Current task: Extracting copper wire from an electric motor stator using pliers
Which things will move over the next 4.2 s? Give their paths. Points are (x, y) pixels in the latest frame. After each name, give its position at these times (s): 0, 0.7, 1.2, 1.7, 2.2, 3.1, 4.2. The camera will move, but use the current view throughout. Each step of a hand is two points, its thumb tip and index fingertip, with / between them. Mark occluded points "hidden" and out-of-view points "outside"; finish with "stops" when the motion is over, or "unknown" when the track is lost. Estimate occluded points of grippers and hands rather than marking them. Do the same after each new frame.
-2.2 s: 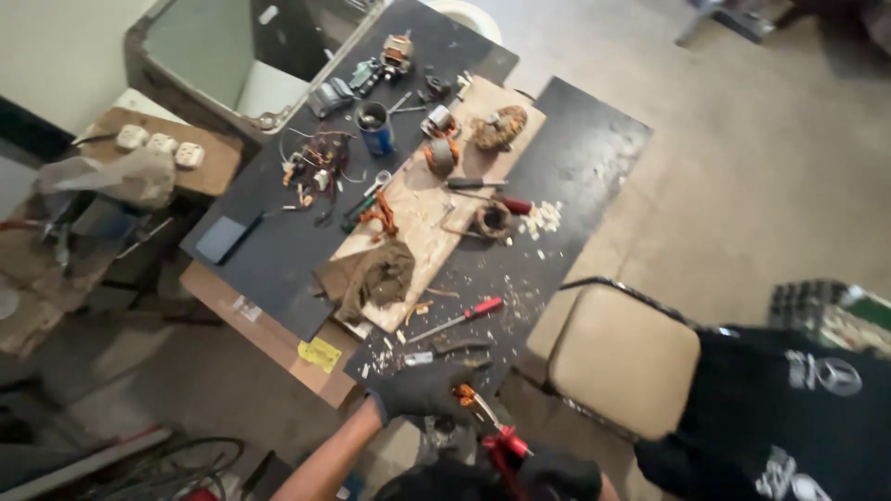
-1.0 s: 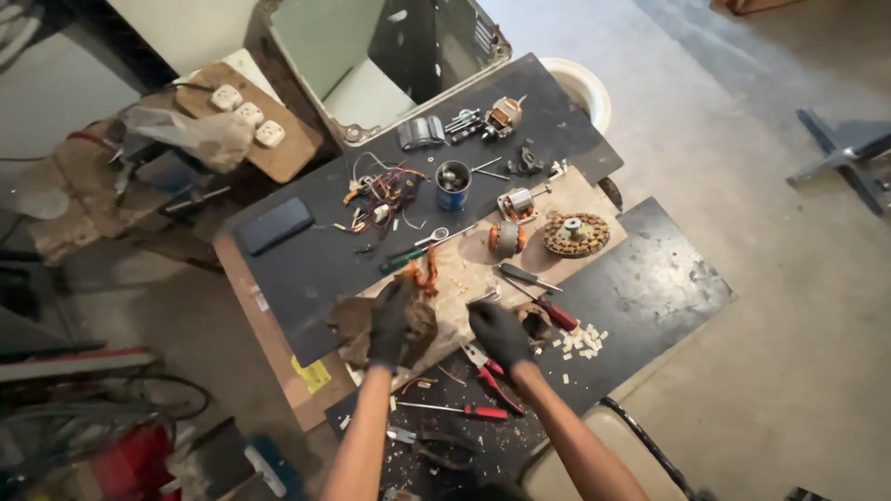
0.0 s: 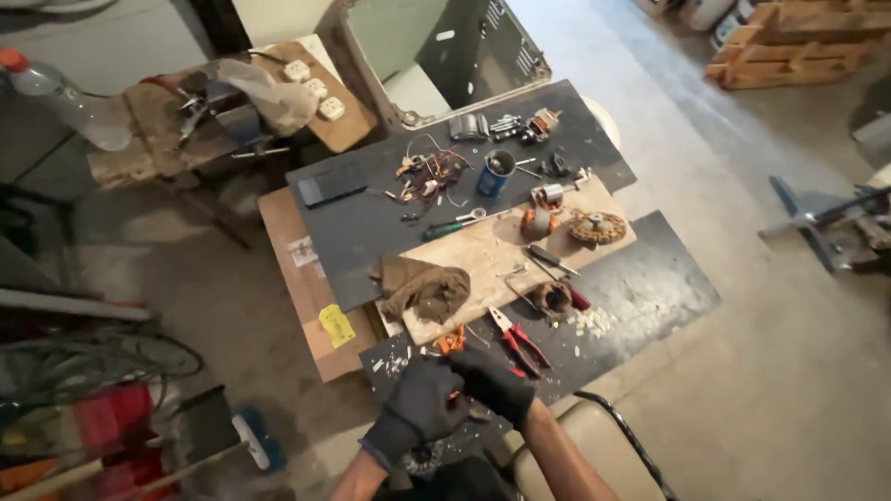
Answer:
bundle of copper wire: (450, 348) (459, 464) outside outside outside outside hidden
left hand: (463, 396)/(452, 396) outside outside outside outside outside outside
right hand: (449, 358)/(440, 356) (499, 416)/(482, 425) outside/(535, 478) outside outside outside outside

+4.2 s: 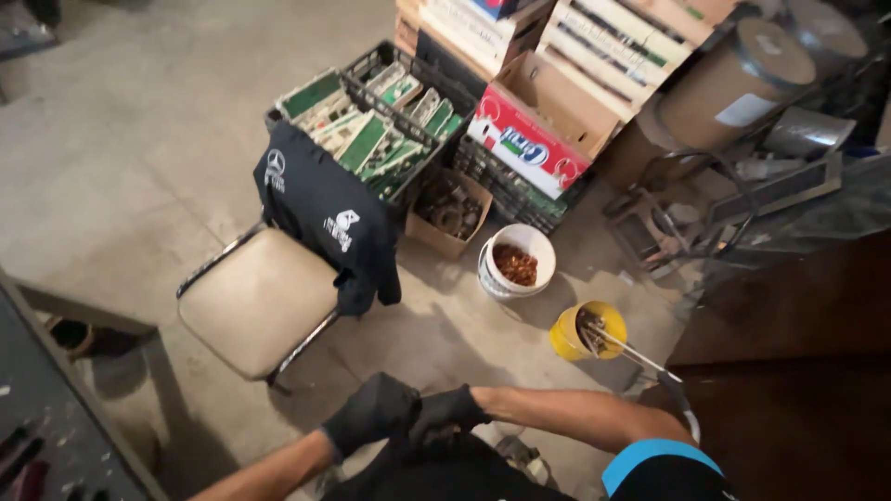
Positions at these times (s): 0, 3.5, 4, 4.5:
right hand: (411, 442)/(419, 435) (394, 382)/(405, 393) (471, 362)/(441, 343) (554, 244)/(541, 238)

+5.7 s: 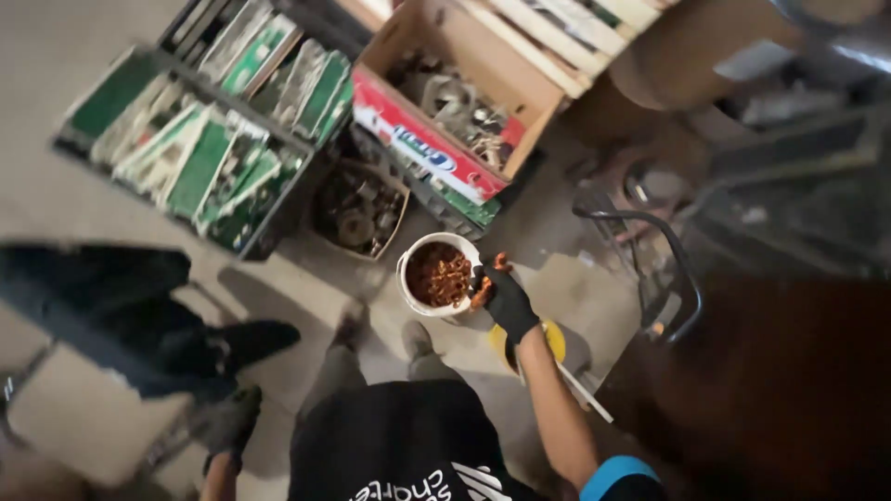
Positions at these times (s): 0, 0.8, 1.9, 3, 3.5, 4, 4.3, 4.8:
left hand: (262, 390)/(263, 397) (297, 487)/(307, 484) outside outside outside outside outside outside
right hand: (489, 268)/(487, 263) (501, 380)/(498, 377) outside outside outside outside outside outside

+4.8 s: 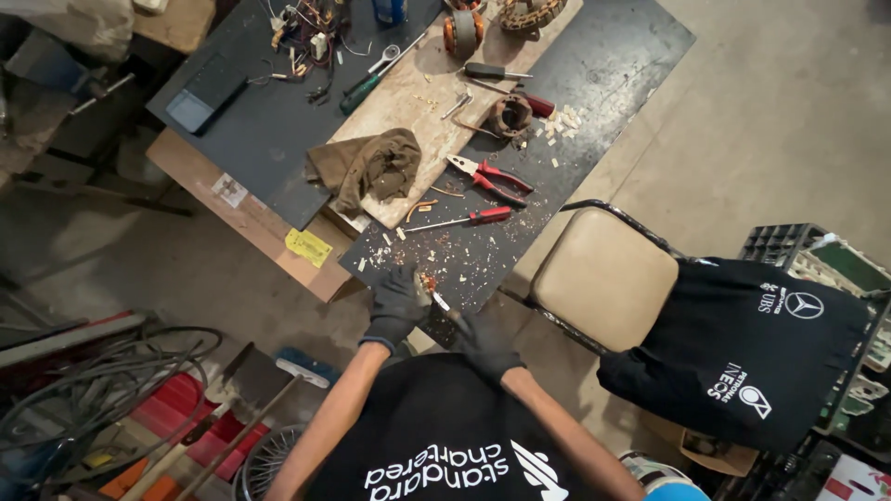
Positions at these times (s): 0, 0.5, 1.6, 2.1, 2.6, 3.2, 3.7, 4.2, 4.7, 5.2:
black-handled cutting pliers: (448, 309) (433, 299) (432, 303) (425, 301) (420, 302) stops
small square metal stator: (423, 287) (408, 275) (407, 280) (401, 276) (403, 283) stops
left hand: (433, 301)/(416, 268) (416, 294)/(394, 256) (418, 290)/(390, 256) (407, 275)/(387, 253) (407, 294)/(388, 267) (408, 296)/(385, 258) (408, 288)/(387, 260) stops
right hand: (453, 329)/(451, 311) (434, 322)/(446, 301) (437, 322)/(449, 304) (436, 322)/(438, 301) (425, 317)/(438, 307) (438, 313)/(441, 308) (419, 320)/(434, 303) (418, 323)/(435, 306) (414, 320)/(427, 313) (417, 328)/(430, 312)

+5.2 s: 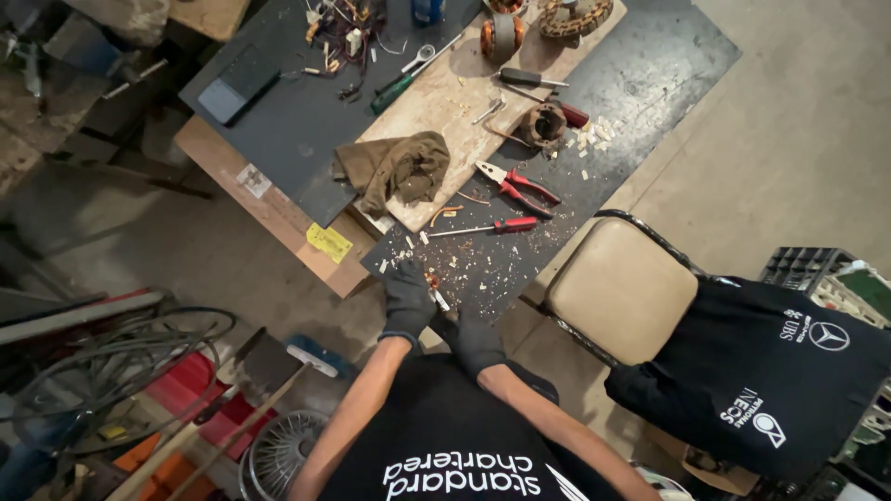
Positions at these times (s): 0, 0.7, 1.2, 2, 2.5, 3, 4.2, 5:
black-handled cutting pliers: (445, 308) (443, 313) (443, 330) (447, 310) (445, 313) (442, 314) (446, 308) (442, 317)
left hand: (426, 291)/(415, 262) (433, 266)/(420, 257) (427, 282)/(411, 272) (432, 297)/(414, 265) (436, 284)/(415, 269) (434, 272)/(415, 261) (425, 263)/(418, 265) (431, 280)/(416, 257)

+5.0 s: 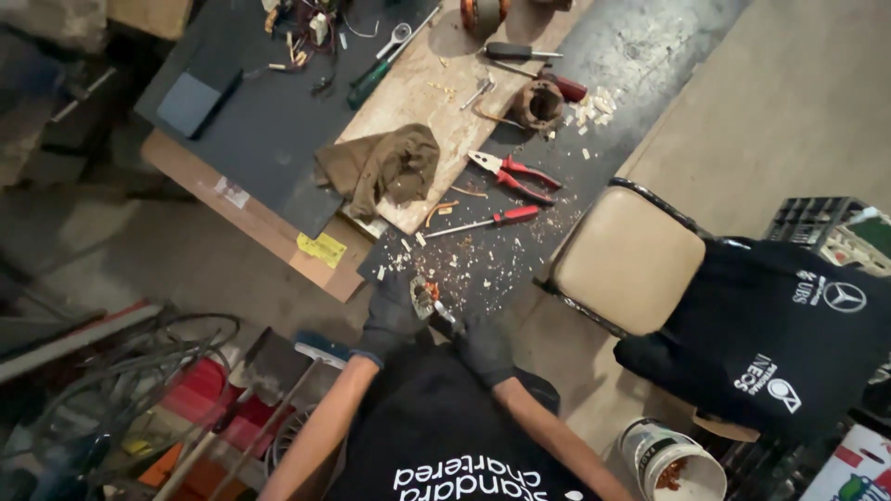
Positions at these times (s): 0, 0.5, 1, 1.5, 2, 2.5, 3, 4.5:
left hand: (433, 291)/(414, 268) (433, 286)/(417, 271) (427, 306)/(409, 287) (417, 272)/(408, 283) (431, 296)/(416, 277) (434, 300)/(427, 291) (433, 286)/(413, 281) (426, 295)/(411, 276)

